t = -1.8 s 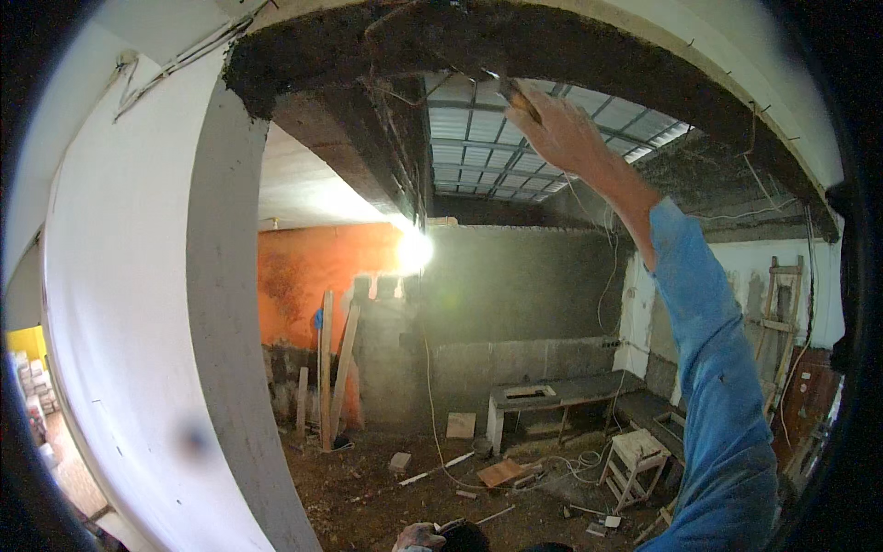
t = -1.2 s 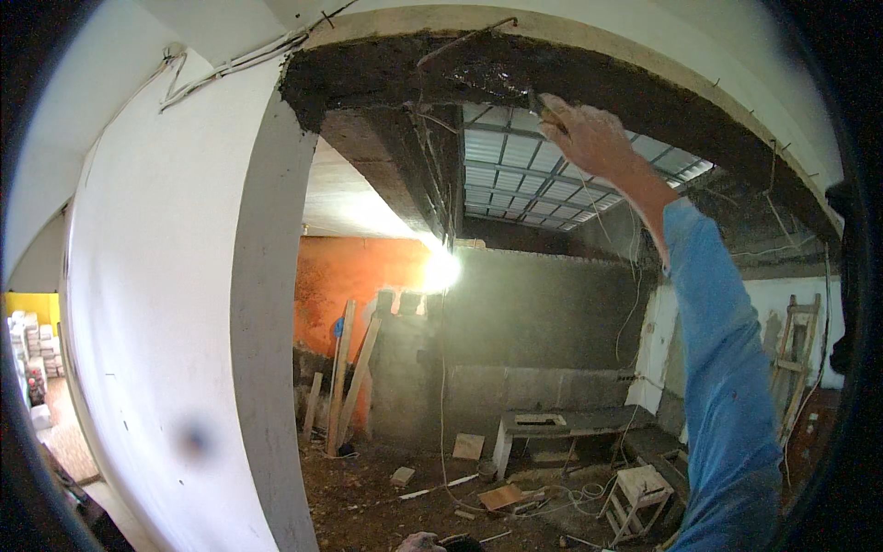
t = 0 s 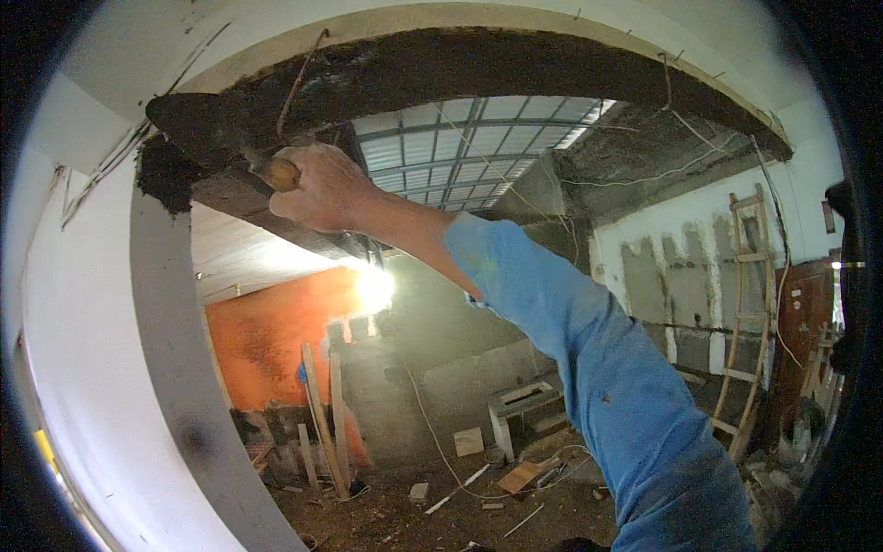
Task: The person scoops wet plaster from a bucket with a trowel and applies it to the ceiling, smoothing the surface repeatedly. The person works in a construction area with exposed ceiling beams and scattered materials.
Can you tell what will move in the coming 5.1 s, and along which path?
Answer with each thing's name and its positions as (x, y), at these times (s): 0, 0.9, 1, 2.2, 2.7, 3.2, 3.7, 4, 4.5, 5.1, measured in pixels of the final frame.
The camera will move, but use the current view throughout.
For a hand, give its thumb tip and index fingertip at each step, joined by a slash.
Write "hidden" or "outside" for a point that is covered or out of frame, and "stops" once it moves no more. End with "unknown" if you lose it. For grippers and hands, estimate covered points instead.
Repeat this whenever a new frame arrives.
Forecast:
metal trowel with wooden handle: (221, 138) (471, 484) (471, 505) outside outside outside (472, 540) outside outside outside
left hand: outside outside outside outside outside outside outside outside outside (416, 546)/outside
right hand: (285, 199)/(290, 182) (498, 515)/(501, 517) (510, 532)/(514, 534) outside outside outside outside outside outside outside

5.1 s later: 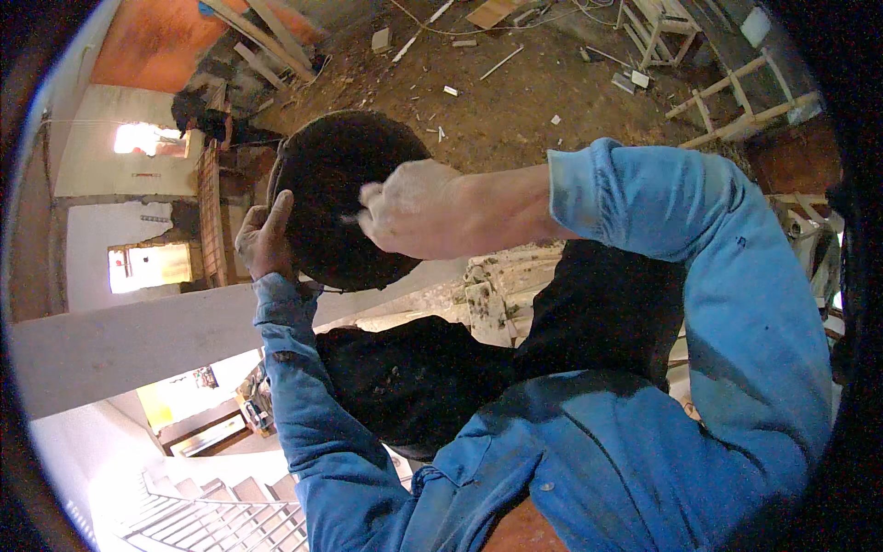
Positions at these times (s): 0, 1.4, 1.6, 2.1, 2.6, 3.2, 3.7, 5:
metal trowel with wooden handle: (345, 218) (373, 177) (387, 209) (348, 202) hidden hidden hidden (404, 159)
round plaster bucket: (352, 200) (348, 200) (357, 201) (335, 188) (344, 186) (337, 171) (341, 169) (362, 174)
left hand: (281, 192)/(281, 211) (289, 211)/(285, 213) (301, 212)/(295, 213) (271, 214)/(268, 220) (273, 220)/(273, 212) (256, 218)/(267, 200) (266, 195)/(280, 186) (297, 194)/(291, 196)
right hand: (397, 230)/(380, 214) (412, 207)/(411, 198) (450, 237)/(433, 225) (400, 219)/(396, 206) (429, 234)/(422, 217) (416, 208)/(404, 199) (413, 186)/(402, 178) (459, 175)/(450, 163)

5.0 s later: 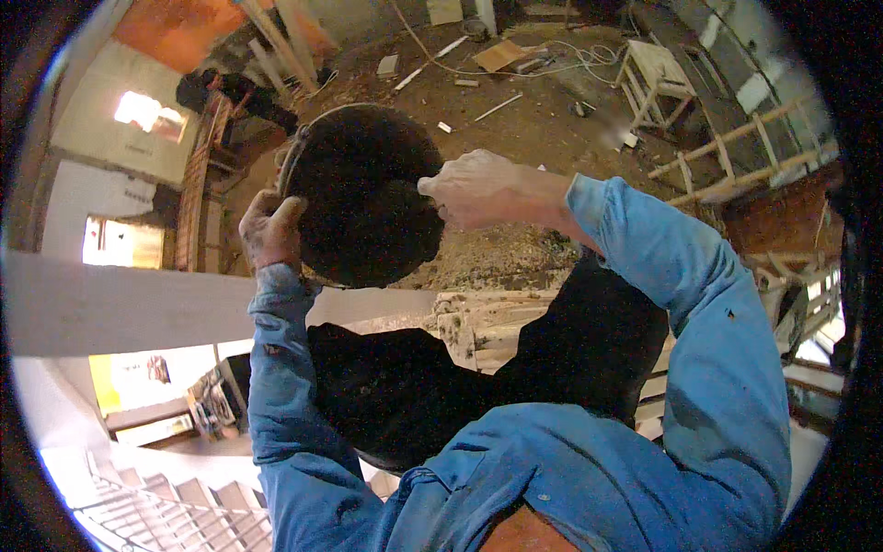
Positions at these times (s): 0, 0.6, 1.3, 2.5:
metal trowel with wooden handle: (404, 188) (373, 209) (375, 229) (398, 201)
round plaster bucket: (362, 195) (341, 211) (343, 216) (298, 230)
left hand: (295, 202)/(289, 203) (284, 212)/(281, 217) (292, 211)/(286, 215) (281, 216)/(276, 203)
right hand: (453, 210)/(446, 198) (415, 217)/(418, 209) (417, 237)/(421, 228) (429, 190)/(429, 169)

